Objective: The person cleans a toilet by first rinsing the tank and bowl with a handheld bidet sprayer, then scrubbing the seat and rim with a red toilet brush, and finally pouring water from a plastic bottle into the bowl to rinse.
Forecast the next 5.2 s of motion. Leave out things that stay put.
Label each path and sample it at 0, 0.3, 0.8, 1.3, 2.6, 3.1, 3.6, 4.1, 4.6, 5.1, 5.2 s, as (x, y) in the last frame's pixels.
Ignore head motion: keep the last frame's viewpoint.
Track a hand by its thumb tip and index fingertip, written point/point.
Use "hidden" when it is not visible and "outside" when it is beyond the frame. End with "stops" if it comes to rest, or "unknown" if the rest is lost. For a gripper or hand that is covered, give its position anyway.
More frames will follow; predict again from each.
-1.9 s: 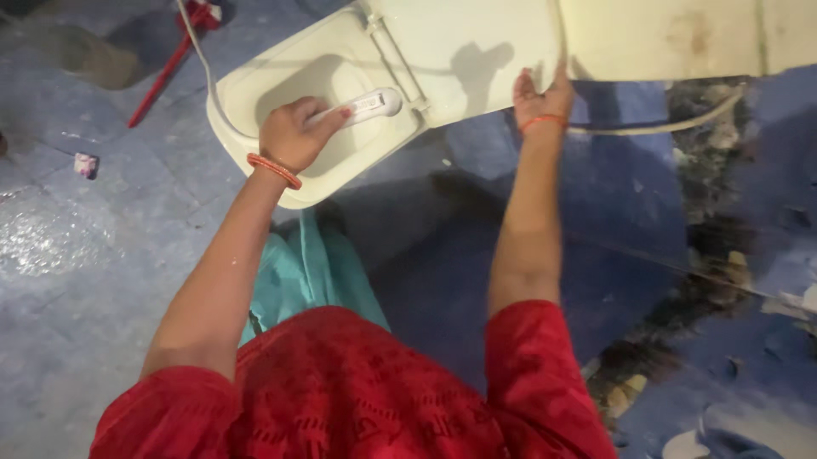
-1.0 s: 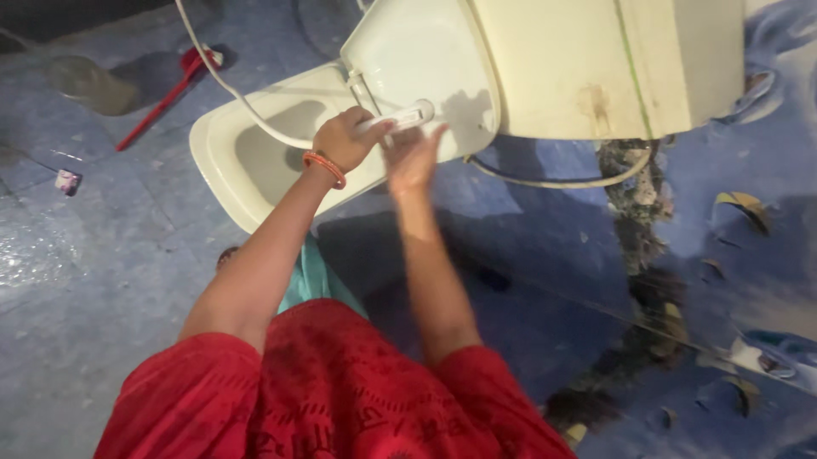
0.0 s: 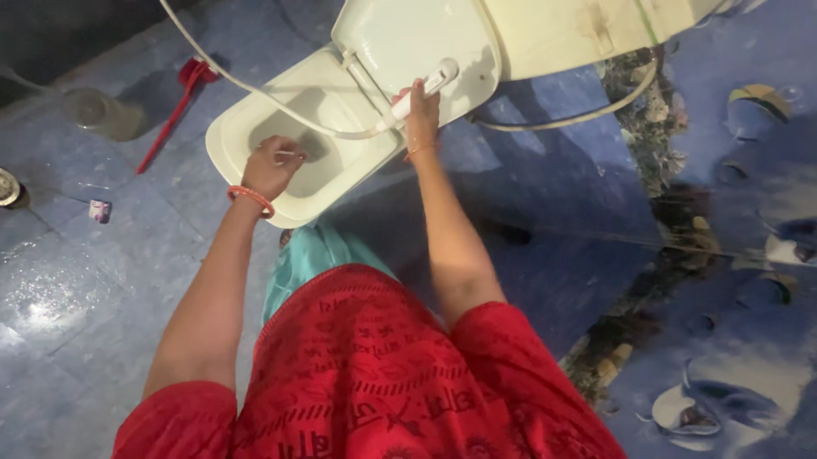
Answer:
white handheld bidet sprayer: (419, 94) (421, 98) (427, 102) (439, 105) (348, 7) (329, 36) (300, 77) (295, 86) (295, 77) (298, 79) (311, 84)
left hand: (304, 157)/(295, 147) (280, 176)/(271, 168) (296, 174)/(287, 163) (303, 174)/(294, 164) (283, 154)/(273, 143) (283, 141)/(271, 131) (266, 152)/(257, 145) (265, 154)/(256, 145) (259, 160)/(250, 151) (263, 163)/(253, 155) (265, 164)/(255, 156)
right hand: (419, 83)/(417, 84) (420, 90)/(418, 93) (426, 93)/(428, 91) (439, 95)/(441, 94) outside/(348, 4) (311, 29)/(327, 31) (284, 76)/(300, 77) (282, 81)/(292, 85) (280, 67)/(291, 76) (282, 68)/(292, 77) (297, 68)/(305, 79)

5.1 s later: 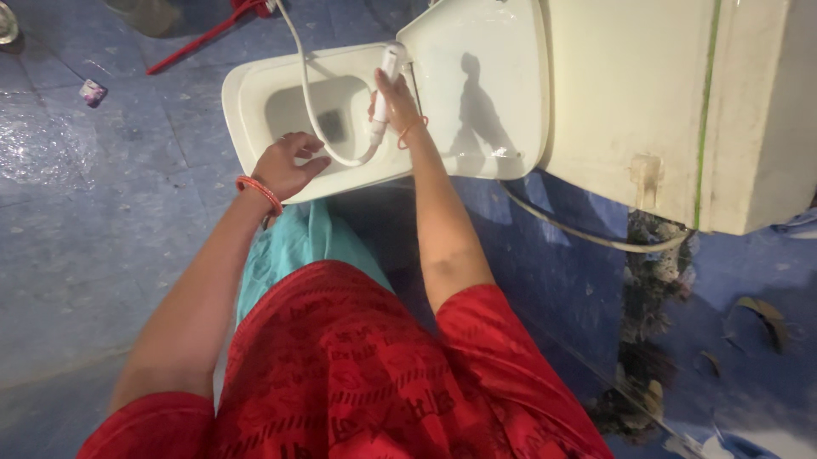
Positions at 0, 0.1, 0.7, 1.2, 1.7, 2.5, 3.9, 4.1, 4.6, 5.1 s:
white handheld bidet sprayer: (386, 87) (396, 96) (446, 116) (454, 112) (444, 144) (465, 123) (431, 149) (432, 154) (422, 160) (426, 150)
left hand: (327, 162)/(319, 148) (328, 164)/(320, 149) (360, 170)/(352, 156) (359, 175)/(350, 158) (363, 180)/(355, 164) (366, 183)/(357, 166) (366, 190)/(360, 172) stops
right hand: (377, 72)/(380, 81) (391, 78)/(391, 88) (443, 106)/(442, 110) (449, 103)/(447, 108) (454, 125)/(444, 134) (460, 113)/(457, 121) (429, 133)/(432, 142) (435, 138)/(434, 146) (429, 144)/(421, 148) (430, 139)/(421, 143)

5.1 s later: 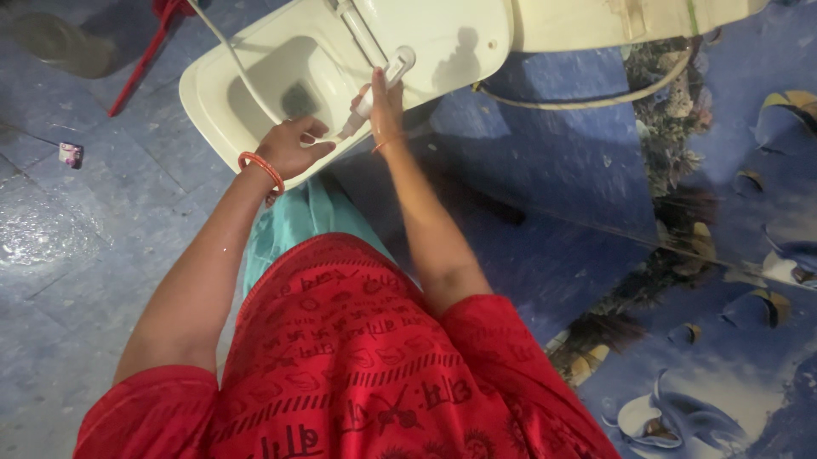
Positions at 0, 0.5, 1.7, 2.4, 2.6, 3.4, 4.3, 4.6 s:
white handheld bidet sprayer: (380, 85) (376, 88) (356, 72) (346, 41) (380, 39) (397, 48) (385, 78) (368, 83)
left hand: (333, 147)/(321, 133) (329, 146)/(317, 133) (323, 146)/(313, 134) (322, 147)/(311, 134) (322, 148)/(311, 135) (322, 147)/(312, 134) (318, 149)/(308, 138) (308, 156)/(298, 146)
right hand: (379, 71)/(374, 81) (375, 70)/(370, 80) (346, 70)/(353, 65) (331, 58)/(349, 45) (362, 40)/(374, 41) (383, 40)/(389, 45) (380, 60)/(381, 69) (366, 66)/(363, 77)

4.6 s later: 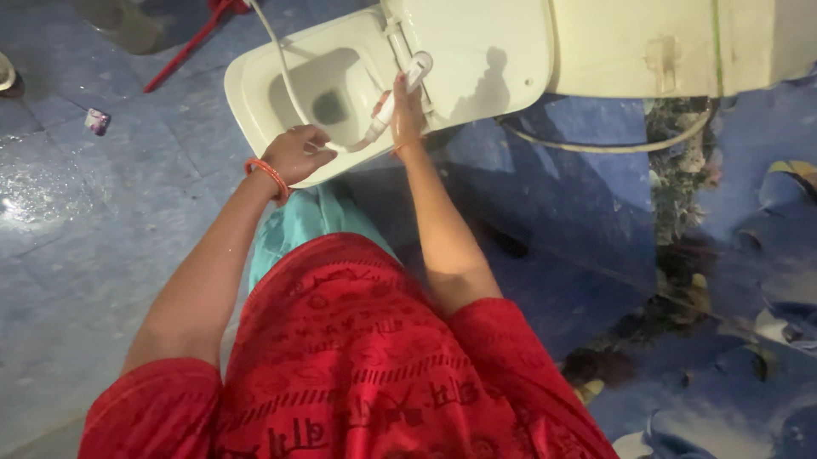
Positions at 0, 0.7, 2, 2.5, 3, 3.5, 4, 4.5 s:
white handheld bidet sprayer: (400, 92) (339, 64) (384, 90) (382, 88) (405, 116) (413, 126) (440, 116) (425, 67)
left hand: (333, 154)/(323, 142) (294, 164)/(284, 153) (321, 158)/(312, 145) (323, 158)/(314, 144) (333, 168)/(325, 155) (345, 179)/(334, 166) (330, 176)/(318, 165) (288, 187)/(275, 177)
right hand: (401, 75)/(395, 85) (349, 31)/(336, 46) (397, 66)/(383, 77) (392, 64)/(380, 77) (420, 92)/(407, 101) (431, 106)/(418, 115) (463, 94)/(443, 102) (439, 38)/(429, 53)

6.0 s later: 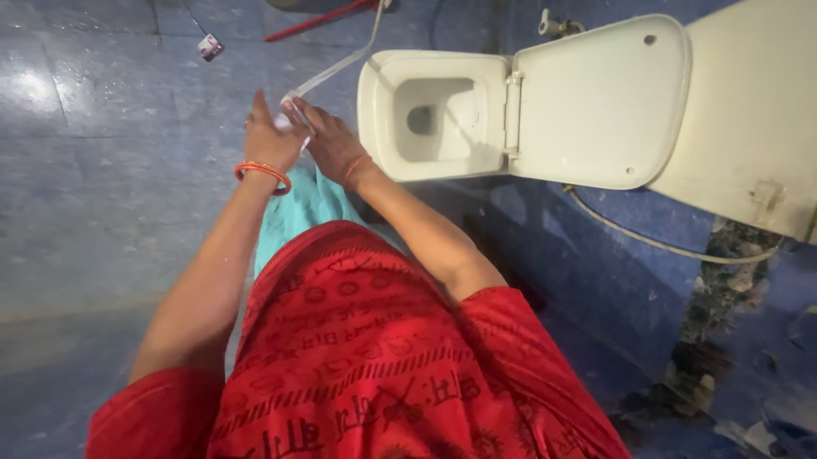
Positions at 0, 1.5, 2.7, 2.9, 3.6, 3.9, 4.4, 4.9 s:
white handheld bidet sprayer: (296, 121) (414, 117) (441, 141) (471, 144) (466, 162) (398, 187) (360, 211) (360, 178)
white toilet seat ring: (431, 115) (431, 115) (431, 115) (431, 115) (431, 115) (431, 115) (431, 115) (396, 145)
left hand: (303, 123)/(252, 89) (365, 160)/(339, 99) (358, 216)/(350, 196) (359, 215)/(352, 195) (358, 213)/(349, 196) (337, 209)/(335, 198) (329, 205)/(323, 198) (331, 197)/(325, 189)
right hand: (314, 142)/(290, 104) (432, 138)/(404, 109) (437, 159)/(441, 140) (460, 160)/(467, 141) (456, 178)/(465, 159) (394, 202)/(397, 184) (357, 226)/(361, 207) (355, 194)/(356, 172)

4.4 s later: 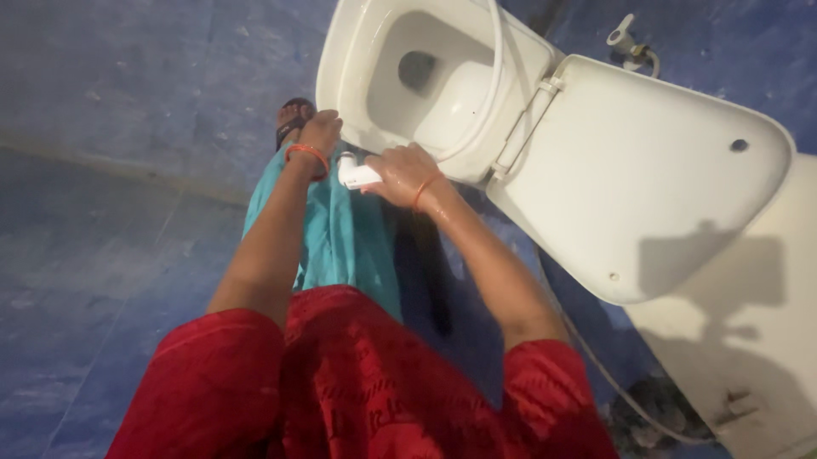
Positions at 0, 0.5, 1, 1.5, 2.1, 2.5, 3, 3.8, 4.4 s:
white handheld bidet sprayer: (374, 175) (392, 139) (433, 161) (566, 196) (673, 155) (692, 91) (591, 104) (605, 126) (558, 179)
white toilet seat ring: (431, 79) (429, 92) (447, 100) (515, 134) (645, 194) (656, 155) (637, 145) (669, 180) (665, 184)
left hand: (333, 135)/(330, 123) (338, 125)/(334, 113) (368, 121)/(359, 134) (480, 154)/(469, 139) (661, 276)/(680, 233) (611, 267)/(628, 257) (585, 236)/(610, 201) (605, 166)/(607, 141) (550, 203)/(560, 171)
right hand: (364, 190)/(376, 170) (379, 155)/(390, 129) (428, 175)/(432, 147) (564, 223)/(565, 184) (648, 176)/(678, 139) (742, 68)/(716, 59) (574, 142)/(598, 109) (613, 220)/(646, 205) (639, 253)/(660, 241)

